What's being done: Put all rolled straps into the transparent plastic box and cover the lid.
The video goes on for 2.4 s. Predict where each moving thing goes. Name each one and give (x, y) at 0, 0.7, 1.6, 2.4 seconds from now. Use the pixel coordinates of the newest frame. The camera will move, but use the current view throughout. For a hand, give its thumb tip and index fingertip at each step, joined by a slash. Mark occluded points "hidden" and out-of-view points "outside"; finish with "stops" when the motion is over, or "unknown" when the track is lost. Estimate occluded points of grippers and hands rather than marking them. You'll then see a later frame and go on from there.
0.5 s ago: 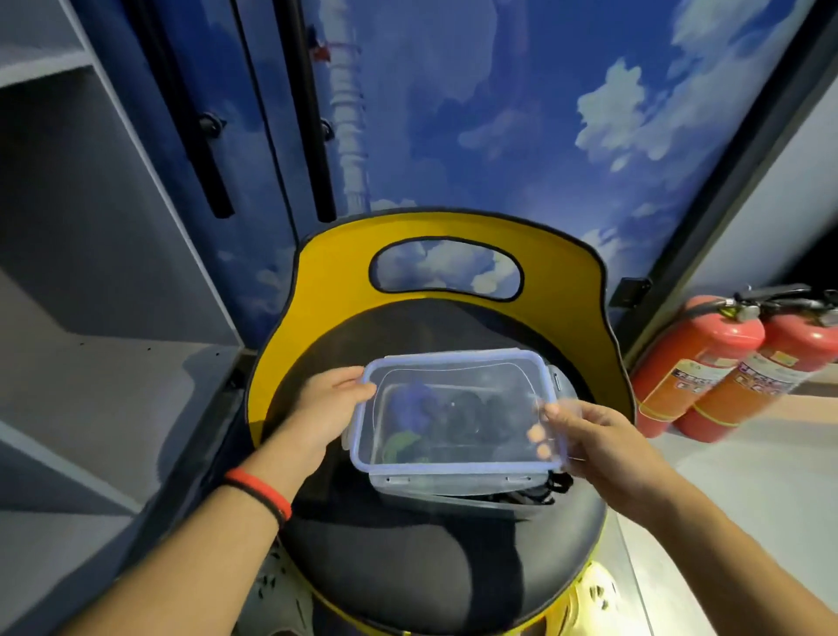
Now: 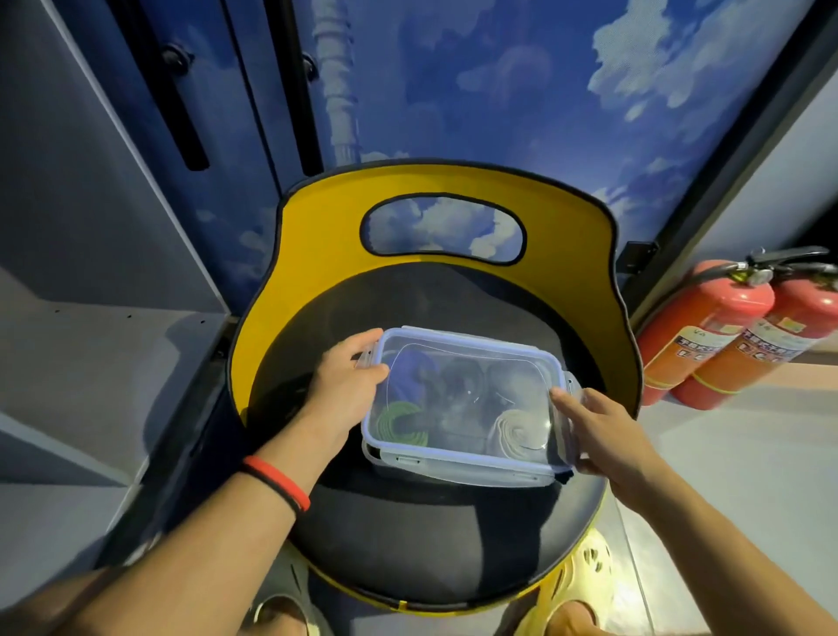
left hand: (377, 369)/(378, 328) (366, 375)/(369, 349) (465, 460)/(405, 371) (447, 475)/(406, 367)
right hand: (551, 382)/(564, 418) (547, 383)/(537, 378) (476, 369)/(489, 342) (456, 363)/(491, 349)

